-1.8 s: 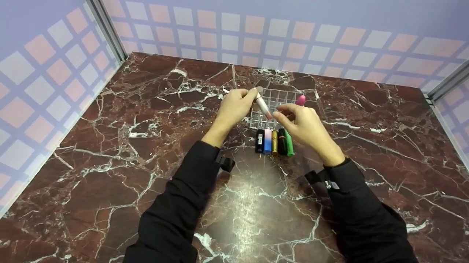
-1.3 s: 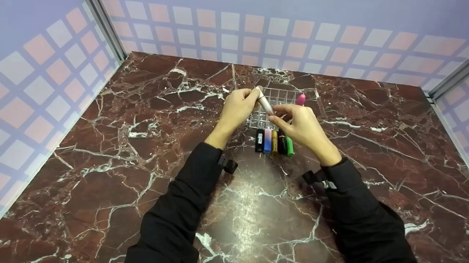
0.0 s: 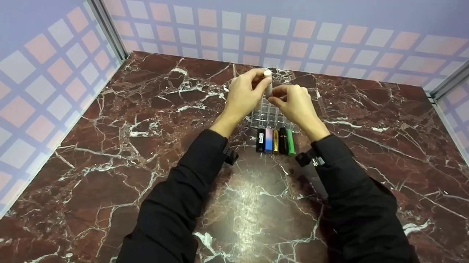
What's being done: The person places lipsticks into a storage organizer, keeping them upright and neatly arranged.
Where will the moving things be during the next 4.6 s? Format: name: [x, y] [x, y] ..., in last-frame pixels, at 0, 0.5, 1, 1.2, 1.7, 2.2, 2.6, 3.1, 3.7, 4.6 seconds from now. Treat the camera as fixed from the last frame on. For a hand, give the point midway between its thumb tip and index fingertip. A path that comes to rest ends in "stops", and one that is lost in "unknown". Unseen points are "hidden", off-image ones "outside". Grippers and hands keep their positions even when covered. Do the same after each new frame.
white and pale pink lipstick: [268, 85] [268, 87] [269, 90] [269, 91] stops
left hand: [267, 75] [268, 77] [269, 80] [270, 81] [268, 85] [268, 86] [268, 86] [267, 84] [264, 84] [248, 114]
right hand: [266, 94] [269, 99] [275, 104] [275, 105] [274, 104] [274, 104] [274, 103] [274, 104] [274, 103] [273, 118]

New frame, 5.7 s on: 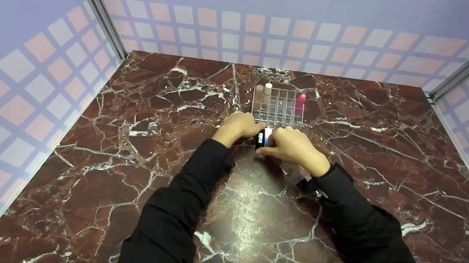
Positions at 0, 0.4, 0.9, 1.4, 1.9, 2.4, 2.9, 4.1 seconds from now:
black lipstick with white label: [260, 139] [258, 140] [257, 139] [256, 138] [256, 136] [257, 135] [257, 134] [263, 121]
left hand: [254, 124] [252, 126] [251, 127] [248, 126] [249, 124] [250, 123] [250, 122] [260, 112]
right hand: [262, 151] [260, 150] [258, 149] [259, 149] [259, 148] [260, 146] [260, 146] [261, 135]

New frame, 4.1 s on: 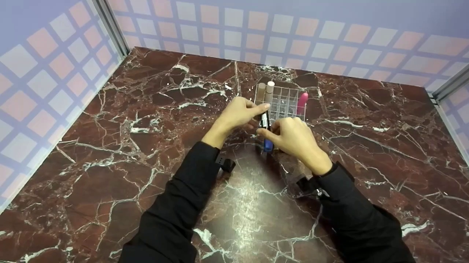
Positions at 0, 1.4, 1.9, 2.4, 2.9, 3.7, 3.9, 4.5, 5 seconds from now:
black lipstick with white label: [265, 120] [268, 112] [271, 106] [274, 97] [275, 92] [280, 93] [280, 94] stops
left hand: [262, 111] [265, 97] [270, 91] [273, 83] [277, 78] [283, 80] [282, 80] [280, 82] [279, 84]
right hand: [263, 134] [267, 124] [270, 116] [277, 112] [283, 116] stops

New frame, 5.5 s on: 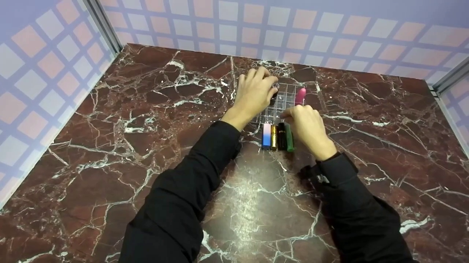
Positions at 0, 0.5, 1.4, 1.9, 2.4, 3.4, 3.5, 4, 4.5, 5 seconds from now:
left hand: [275, 82] [274, 84] [275, 82] [274, 86] [274, 99] [257, 123] [257, 123] [257, 123] [257, 125] [254, 125]
right hand: [281, 114] [280, 115] [281, 115] [281, 115] [276, 120] [266, 144] [265, 144] [265, 144] [263, 148] [262, 148]

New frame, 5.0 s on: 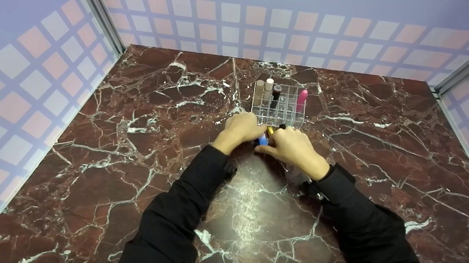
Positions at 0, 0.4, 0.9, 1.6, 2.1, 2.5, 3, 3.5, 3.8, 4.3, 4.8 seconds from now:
pink and blue gradient lipstick: [262, 137] [262, 136] [262, 136] [262, 136] [264, 134] [265, 130] [267, 125] [268, 122] [270, 120] [271, 118] [274, 117]
left hand: [256, 126] [255, 125] [255, 125] [256, 124] [258, 122] [258, 118] [258, 114] [260, 111] [262, 110] [263, 110] [267, 109]
right hand: [264, 148] [265, 147] [265, 147] [265, 148] [266, 146] [268, 143] [266, 137] [269, 135] [271, 133] stops

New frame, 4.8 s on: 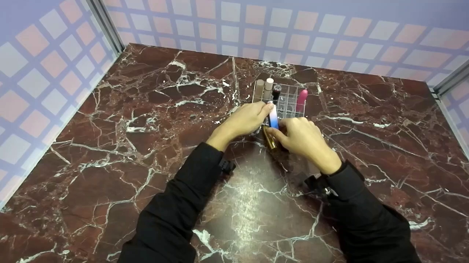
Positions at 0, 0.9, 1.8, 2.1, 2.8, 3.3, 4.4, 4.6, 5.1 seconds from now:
pink and blue gradient lipstick: [273, 117] [276, 116] [283, 107] [283, 98] [289, 89] [290, 89] [287, 92] [286, 93] [285, 95]
left hand: [267, 109] [274, 106] [283, 95] [282, 87] [290, 79] [291, 80] [286, 82] [285, 83] [283, 85]
right hand: [272, 131] [276, 128] [281, 119] [283, 118] [292, 118] stops

